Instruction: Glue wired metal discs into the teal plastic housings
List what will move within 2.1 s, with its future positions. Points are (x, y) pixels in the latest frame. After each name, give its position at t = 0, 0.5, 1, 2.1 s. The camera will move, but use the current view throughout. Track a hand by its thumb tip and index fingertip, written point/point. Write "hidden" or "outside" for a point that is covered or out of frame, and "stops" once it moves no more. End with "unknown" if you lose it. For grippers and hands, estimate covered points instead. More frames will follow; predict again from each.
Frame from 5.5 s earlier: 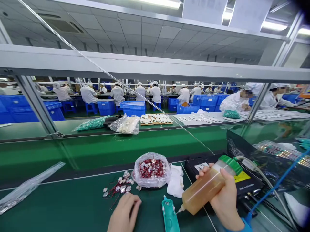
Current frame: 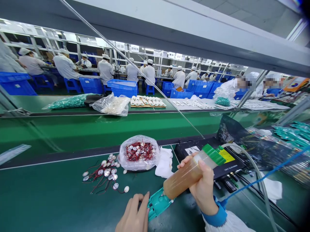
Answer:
right hand: (199, 160)/(194, 156) (200, 159)/(195, 156) (202, 163)/(197, 157) (204, 165)/(197, 158)

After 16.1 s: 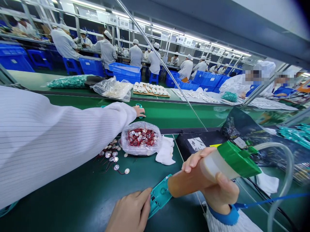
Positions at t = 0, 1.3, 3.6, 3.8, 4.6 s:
amber glue bottle with green cap: (209, 171) (216, 163) hidden (221, 159) (235, 158)
teal plastic housing: (158, 197) (162, 195) (165, 184) stops
white wiping cloth: (166, 151) (166, 151) (166, 151) (166, 151) (173, 148)
left hand: (146, 197)/(151, 208) (145, 197)/(150, 200) (155, 150)/(160, 144) (151, 144)/(157, 143) (159, 151)/(161, 154)
right hand: (220, 174)/(203, 156) (237, 154)/(220, 148) unknown

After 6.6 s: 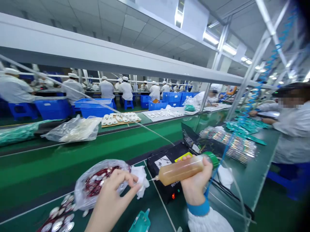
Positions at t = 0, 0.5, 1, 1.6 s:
amber glue bottle with green cap: (186, 169) (181, 169) (181, 172) (194, 167)
white wiping cloth: (140, 180) (140, 177) (139, 181) (131, 196)
left hand: (138, 183)/(129, 191) (141, 184)/(131, 191) (135, 190)/(133, 195) (109, 203)/(124, 192)
right hand: (204, 159)/(193, 158) (202, 158)/(190, 159) (198, 160)/(188, 160) (208, 160)/(198, 157)

